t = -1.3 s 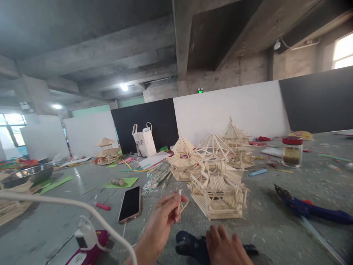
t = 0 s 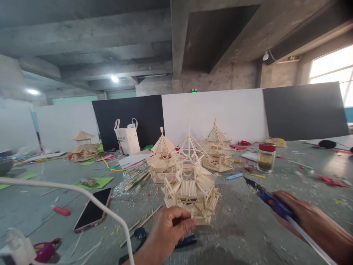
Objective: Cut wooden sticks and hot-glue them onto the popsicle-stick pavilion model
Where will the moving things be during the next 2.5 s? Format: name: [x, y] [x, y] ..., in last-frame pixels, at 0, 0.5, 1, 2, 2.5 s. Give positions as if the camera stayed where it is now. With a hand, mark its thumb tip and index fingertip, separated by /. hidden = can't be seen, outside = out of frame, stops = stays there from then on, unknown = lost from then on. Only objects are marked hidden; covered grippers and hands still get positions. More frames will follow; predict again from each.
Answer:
blue hot glue gun: [274, 203] [256, 207] [268, 235] [252, 237] [242, 238]
short wooden stick piece: [192, 215] [192, 213] [188, 231] [187, 235] [183, 230]
left hand: [196, 219]/[194, 227] [194, 218]/[192, 224] [190, 236]/[190, 239] [186, 244]/[189, 247] [183, 236]/[185, 244]
right hand: [278, 213]/[270, 204] [248, 215]/[249, 213] [268, 222]/[254, 211] [199, 180]/[202, 187] [202, 181]/[203, 185]

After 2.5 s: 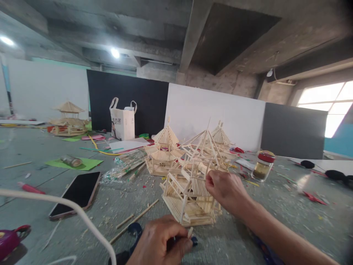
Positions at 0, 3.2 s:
blue hot glue gun: [265, 250] [272, 243]
unfinished stick pavilion model: [191, 194] [199, 195]
left hand: [191, 240]/[192, 248] [203, 243]/[196, 246]
right hand: [211, 180]/[211, 184] [254, 247]/[262, 257]

